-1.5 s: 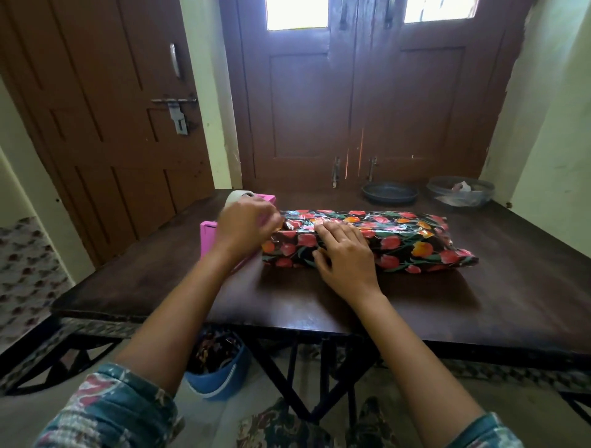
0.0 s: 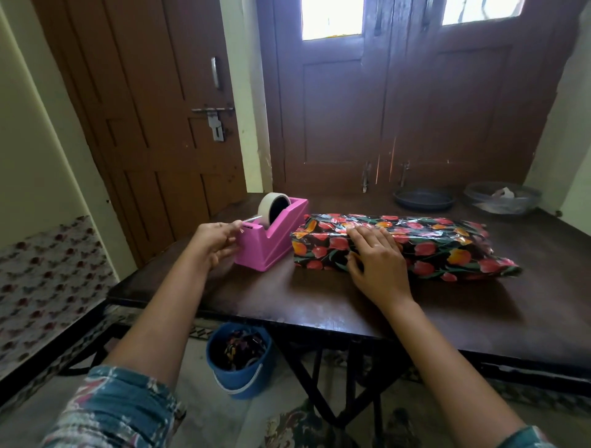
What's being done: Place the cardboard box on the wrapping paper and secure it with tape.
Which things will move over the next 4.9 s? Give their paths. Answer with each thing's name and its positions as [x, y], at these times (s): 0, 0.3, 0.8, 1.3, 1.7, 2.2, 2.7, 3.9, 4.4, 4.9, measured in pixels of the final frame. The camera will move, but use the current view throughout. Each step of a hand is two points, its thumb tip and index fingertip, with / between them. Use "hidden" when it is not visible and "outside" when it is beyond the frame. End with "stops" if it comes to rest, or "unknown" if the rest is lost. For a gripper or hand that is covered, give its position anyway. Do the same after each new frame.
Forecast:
strip of clear tape: [251, 220] [247, 225] [251, 225] [348, 216] [351, 225] [351, 230] [346, 228] hidden hidden hidden
left hand: [243, 224]/[242, 230] [244, 231]/[242, 237] [253, 227]/[248, 232] [353, 211]/[344, 216] [349, 224]/[342, 226] [348, 227]/[332, 227] [333, 232]/[327, 239] [336, 227]/[340, 222] [258, 214]/[248, 217] [258, 219]/[254, 225]
right hand: [354, 254]/[351, 231] [355, 256]/[351, 230] [351, 254]/[354, 227] [351, 255]/[352, 230] [352, 249]/[360, 224] [356, 249]/[363, 221] [358, 252]/[362, 224] [435, 253]/[429, 228] [437, 255]/[430, 230] [438, 257]/[430, 231]

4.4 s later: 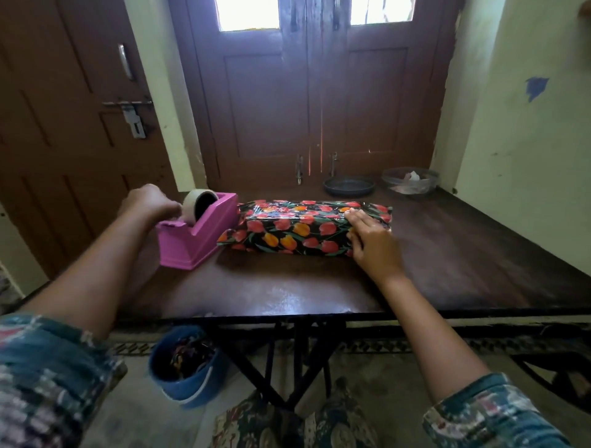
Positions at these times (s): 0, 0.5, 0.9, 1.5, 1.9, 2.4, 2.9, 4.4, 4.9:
strip of clear tape: hidden hidden [179, 207] [172, 220] [168, 225] [239, 214] [316, 202] [349, 214] [347, 215]
left hand: [180, 211]/[171, 216] [181, 217]/[178, 224] [174, 205]/[178, 208] [167, 225]/[165, 228] [169, 231]/[170, 238] [153, 241]/[146, 244] [310, 201]/[312, 201] [349, 209]/[325, 211] [341, 215]/[326, 210]

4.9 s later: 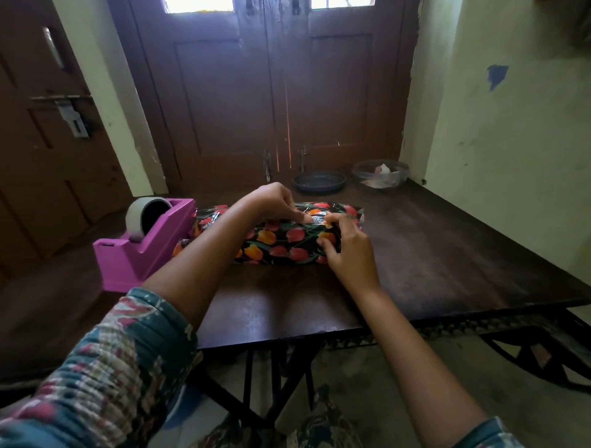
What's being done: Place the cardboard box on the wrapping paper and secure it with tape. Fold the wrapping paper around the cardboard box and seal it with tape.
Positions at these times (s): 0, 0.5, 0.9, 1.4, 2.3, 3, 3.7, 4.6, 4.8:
box in tulip-print wrapping paper: [275, 235] [280, 234] [274, 243] [258, 257] [257, 177] [261, 185] [260, 186] [270, 192] [266, 191]
left hand: [310, 219]/[293, 214] [263, 209]/[260, 200] [263, 213]/[248, 214] [262, 221]/[263, 222] [244, 160]/[225, 112] [252, 184]/[234, 132] [251, 187]/[231, 130] [267, 165]/[251, 102] [263, 166]/[249, 110]
right hand: [319, 239]/[326, 220] [320, 238]/[313, 204] [327, 237]/[330, 216] [274, 232]/[327, 226] [255, 150]/[281, 112] [226, 72]/[241, 54] [235, 91]/[261, 99] [275, 107]/[286, 105] [277, 107]/[268, 91]

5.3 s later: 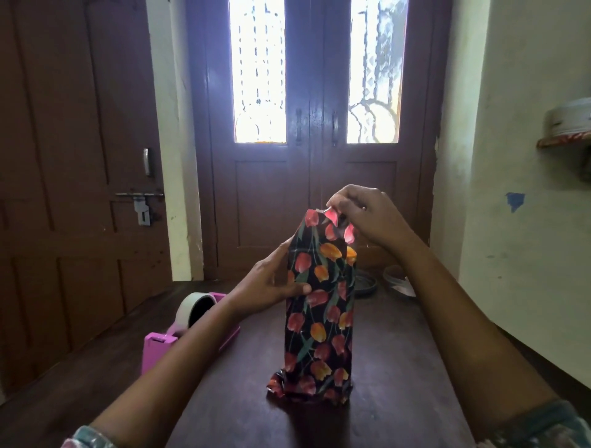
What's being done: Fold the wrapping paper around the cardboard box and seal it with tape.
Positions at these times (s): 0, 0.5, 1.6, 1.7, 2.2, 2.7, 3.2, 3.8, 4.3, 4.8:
box in tulip-print wrapping paper: [319, 309] [328, 310] [326, 321] [326, 323] [323, 324] [322, 323] [322, 320] stops
left hand: [312, 286]/[304, 235] [333, 276]/[330, 227] [321, 282]/[341, 246] [317, 284]/[337, 249] [309, 288]/[332, 252] [304, 288]/[321, 248] [307, 284]/[321, 248] [312, 286]/[326, 251] [302, 286]/[322, 249] [190, 288]/[183, 291]
right hand: [330, 197]/[326, 208] [339, 222]/[352, 247] [329, 273]/[332, 275] [325, 248]/[337, 269] [320, 267]/[316, 225] [317, 269]/[313, 242] [348, 246]/[339, 243] [332, 236]/[354, 260] [325, 262]/[329, 242] [321, 262]/[327, 247]

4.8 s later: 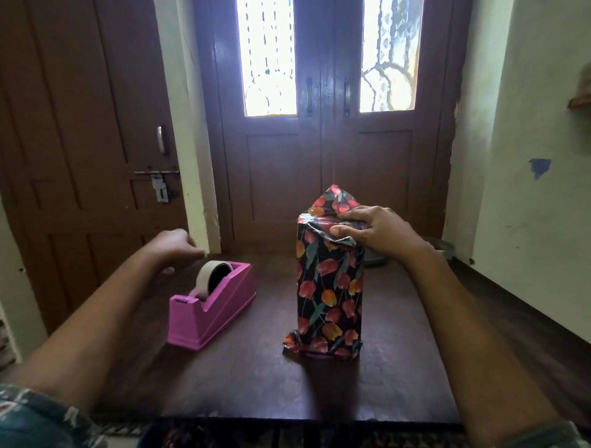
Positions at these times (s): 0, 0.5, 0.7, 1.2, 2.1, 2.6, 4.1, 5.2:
strip of clear tape: hidden hidden [194, 289] [186, 284] [184, 296] [183, 295] [342, 217] [345, 217]
left hand: [207, 255]/[202, 258] [198, 285]/[191, 300] [200, 282]/[198, 293] [178, 286]/[181, 287] [181, 302]/[167, 308] [160, 304]/[152, 303] [344, 217]/[328, 222] [350, 210]/[317, 217]

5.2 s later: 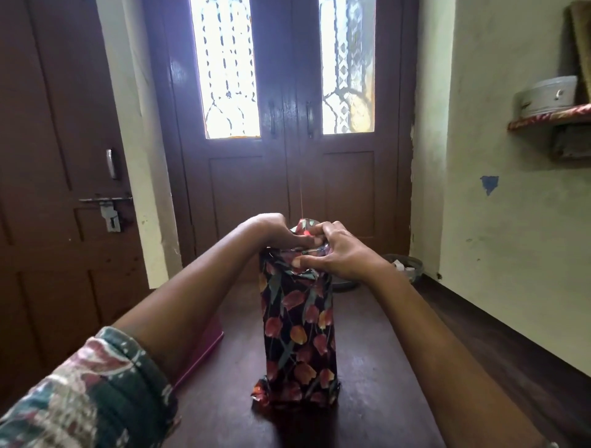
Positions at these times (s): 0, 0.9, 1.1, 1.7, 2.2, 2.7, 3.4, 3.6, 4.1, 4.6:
left hand: [319, 238]/[285, 247] [287, 242]/[293, 236] [280, 232]/[289, 231] [278, 241]/[291, 250] [275, 244]/[289, 256] [280, 244]/[293, 254] [278, 247]/[291, 254] [276, 247]/[290, 254] [276, 246]/[291, 252] [276, 241]/[290, 255]
right hand: [289, 260]/[303, 232] [320, 274]/[312, 249] [318, 238]/[315, 233] [327, 171]/[316, 179] [325, 202]/[318, 216] [311, 217]/[307, 210] [314, 183]/[309, 190] [304, 200]/[295, 202] [305, 205]/[303, 207] [321, 188]/[305, 189]

